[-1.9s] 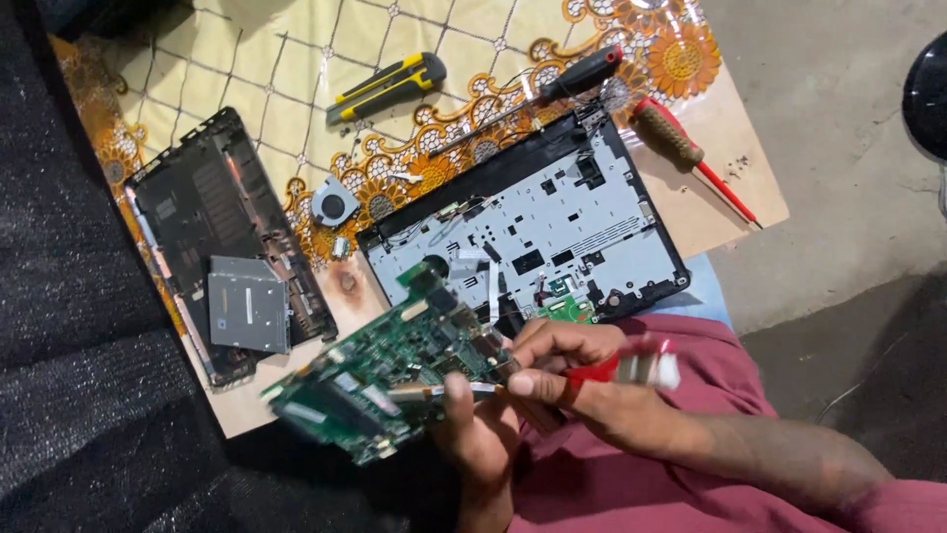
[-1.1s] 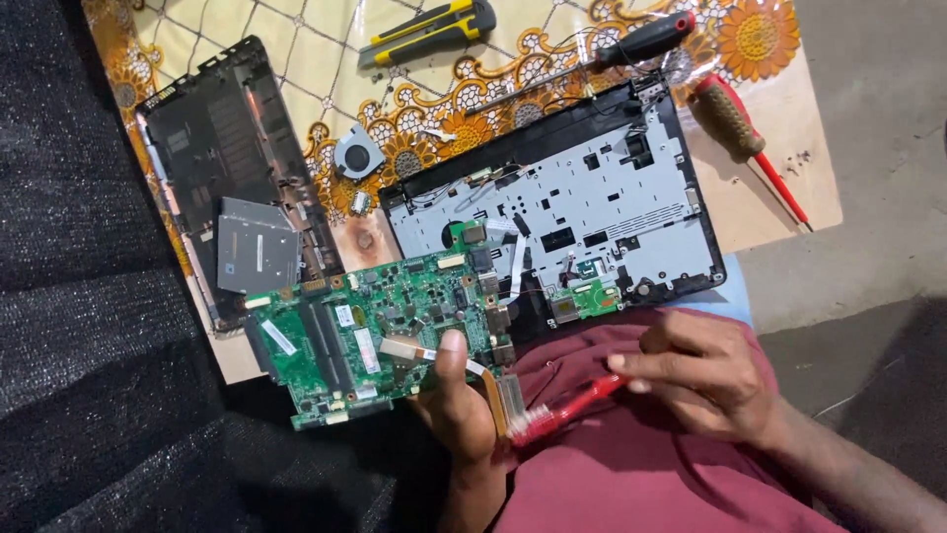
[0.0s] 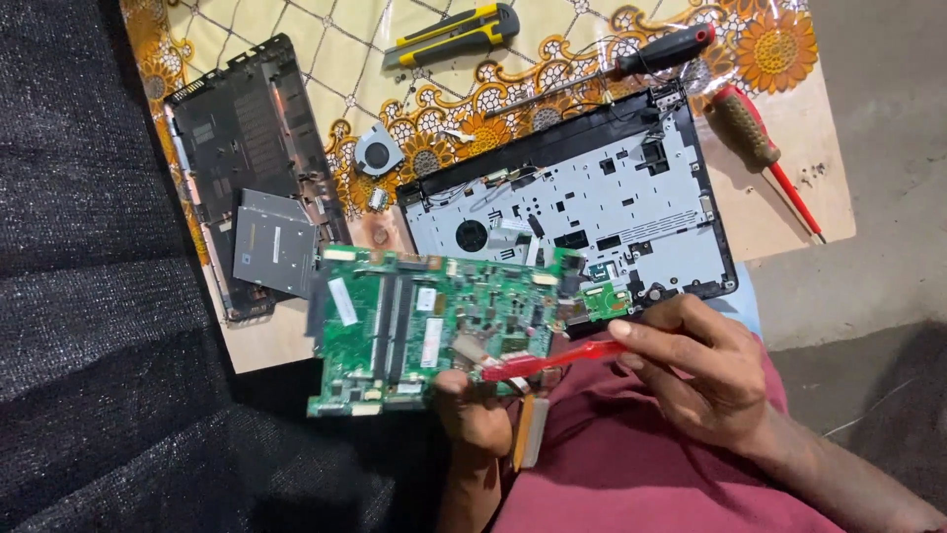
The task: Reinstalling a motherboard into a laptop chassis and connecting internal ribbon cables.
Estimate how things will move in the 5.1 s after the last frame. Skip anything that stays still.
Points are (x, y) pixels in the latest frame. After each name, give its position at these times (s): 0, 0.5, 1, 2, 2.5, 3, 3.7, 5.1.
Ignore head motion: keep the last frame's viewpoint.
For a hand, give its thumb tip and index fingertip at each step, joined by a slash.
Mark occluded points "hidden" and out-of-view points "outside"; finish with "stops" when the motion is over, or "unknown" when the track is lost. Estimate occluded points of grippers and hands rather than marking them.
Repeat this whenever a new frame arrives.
green laptop motherboard: (436, 329) (402, 332) (401, 336) (387, 348) (426, 334) (398, 343) (326, 353) (313, 370)
red toothbrush: (570, 355) (590, 368) (629, 327) (622, 347) (612, 344) (584, 366) (562, 428) (525, 429)
left hand: (463, 381)/(478, 379) (410, 377)/(427, 383) (460, 370)/(415, 334) (462, 375)/(435, 347) (475, 367)/(452, 324) (467, 360)/(432, 332) (381, 353)/(350, 332) (380, 365)/(343, 347)
right hand: (622, 355)/(612, 327) (646, 365)/(627, 347) (685, 331)/(673, 313) (665, 346)/(664, 324) (646, 350)/(638, 327) (636, 360)/(622, 347) (602, 402)/(583, 389) (569, 411)/(554, 404)

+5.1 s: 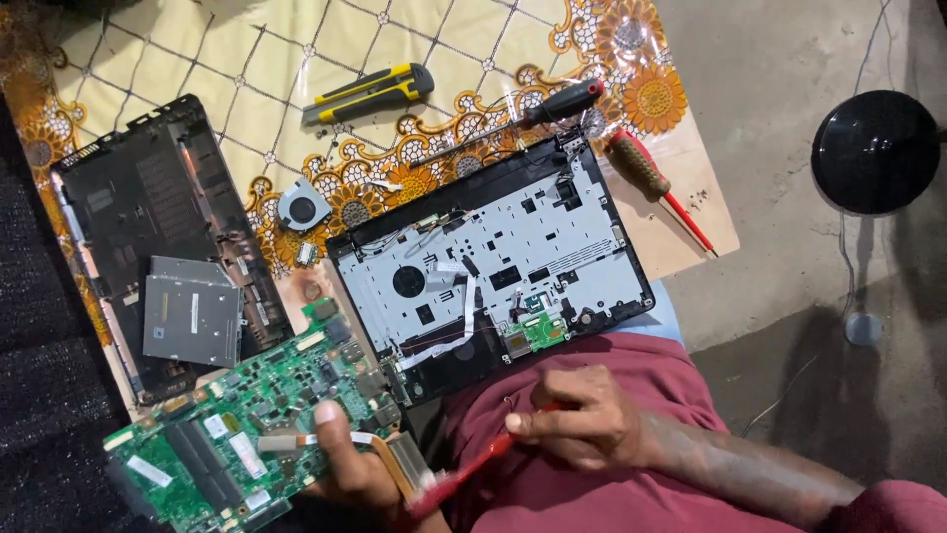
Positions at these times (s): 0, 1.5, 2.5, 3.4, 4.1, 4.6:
green laptop motherboard: (254, 434) (356, 423) (384, 419) (285, 414) (281, 395) (298, 372)
red toothbrush: (485, 456) (506, 7) (485, 18) (474, 9) (641, 194) (634, 223)
left hand: (329, 417)/(287, 403) (416, 428)/(397, 405) (444, 430)/(385, 400) (327, 392)/(277, 398) (318, 375)/(269, 372) (343, 359)/(294, 353)
right hand: (524, 433)/(509, 428) (548, 22)/(550, 12) (596, 203)/(594, 186) (513, 24)/outside (681, 234)/(674, 206) (669, 274)/(651, 242)

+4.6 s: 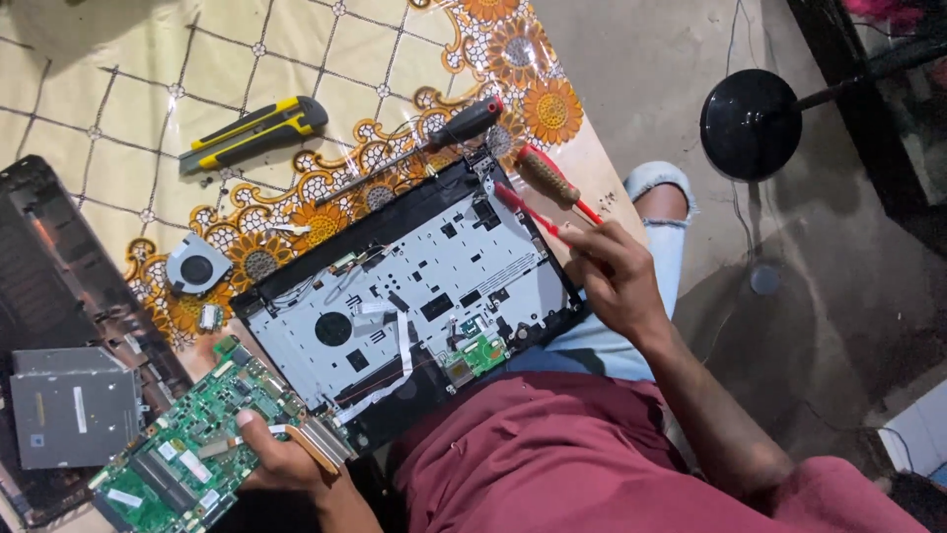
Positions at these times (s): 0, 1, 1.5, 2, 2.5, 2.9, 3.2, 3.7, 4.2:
red toothbrush: (545, 224) (581, 344) (558, 388) (512, 362) (515, 352) (521, 358) (528, 356) (537, 355) (488, 332)
left hand: (255, 417)/(190, 426) (271, 415)/(199, 433) (268, 413)/(193, 436) (259, 429)/(203, 434) (260, 430)/(204, 437) (260, 429)/(210, 436) (259, 434)/(205, 442) (261, 431)/(201, 436) (260, 426)/(204, 429)
right hand: (583, 263)/(562, 235) (623, 387)/(604, 368) (597, 398)/(579, 372) (547, 359)/(524, 336) (535, 352)/(527, 344) (535, 356)/(529, 339) (535, 355)/(532, 341) (540, 355)/(542, 357) (514, 328)/(512, 332)

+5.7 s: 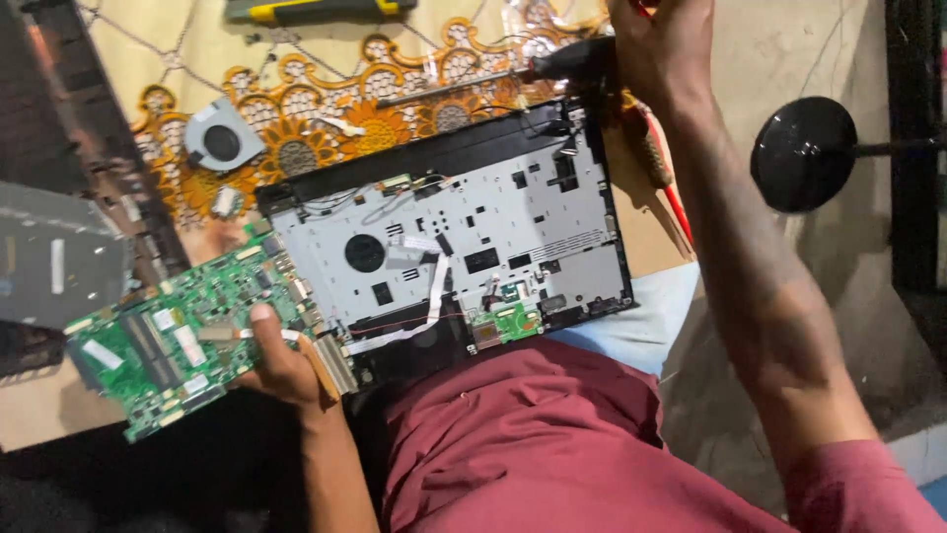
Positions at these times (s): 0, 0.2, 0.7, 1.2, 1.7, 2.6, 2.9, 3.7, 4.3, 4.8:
green laptop motherboard: (200, 333) (194, 331) (201, 333) (194, 339) (233, 340) (252, 332) stops
red toothbrush: (639, 7) outside outside stops
yellow and black utility knife: (318, 7) (318, 7) outside (524, 80) (666, 390) (659, 356) (657, 356) stops
left hand: (265, 320)/(201, 311) (270, 315)/(204, 307) (278, 311)/(193, 309) (267, 315)/(228, 302) (281, 334)/(203, 327) (275, 336)/(233, 323) (278, 335)/(238, 327) (276, 333)/(240, 321) stops
right hand: outside outside (374, 1)/outside (519, 163)/(523, 68) (681, 423)/(663, 362) (676, 396)/(654, 338) stops

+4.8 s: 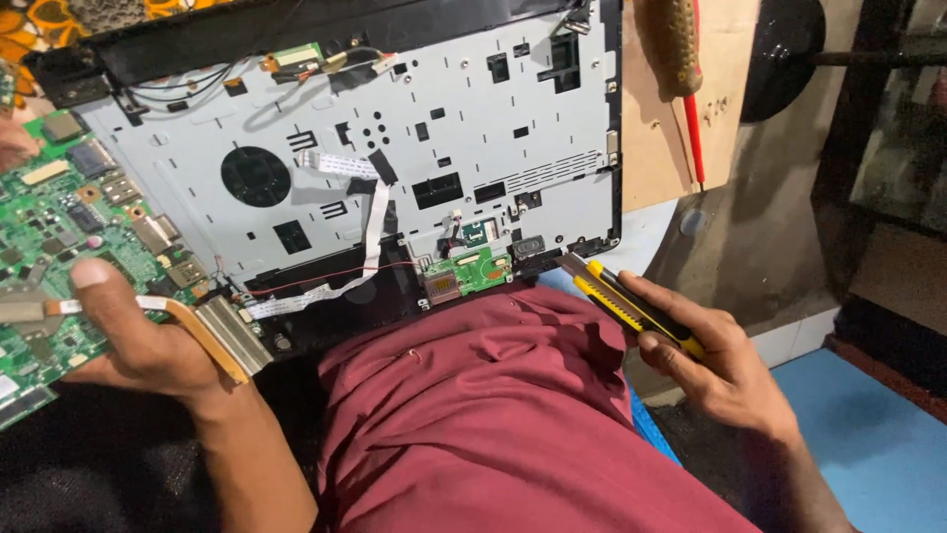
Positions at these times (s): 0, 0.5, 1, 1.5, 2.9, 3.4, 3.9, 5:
green laptop motherboard: (53, 281) (62, 277) (65, 274) (49, 277) outside outside outside (577, 206)
left hand: (106, 282)/(8, 271) (111, 281)/(17, 268) (113, 278)/(21, 270) (98, 277)/outside (54, 178)/outside (49, 204)/outside (42, 249)/outside (550, 339)/(533, 314)

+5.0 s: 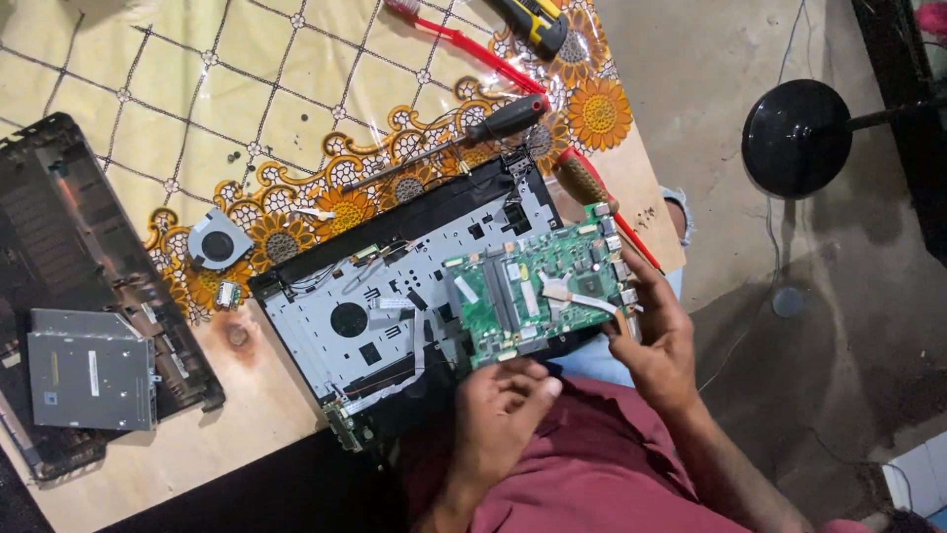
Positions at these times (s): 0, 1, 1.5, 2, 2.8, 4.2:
green laptop motherboard: (539, 290) (494, 273) stops
left hand: (550, 389)/(535, 373) (462, 356)/(445, 327) (459, 356)/(446, 332) (462, 352)/(452, 330) (460, 357)/(443, 338) (463, 353)/(444, 335)
right hand: (613, 344)/(621, 257) (574, 311)/(569, 234) (560, 296)/(569, 241) (566, 295)/(573, 256) (565, 296)/(577, 260) (555, 293)/(567, 265)

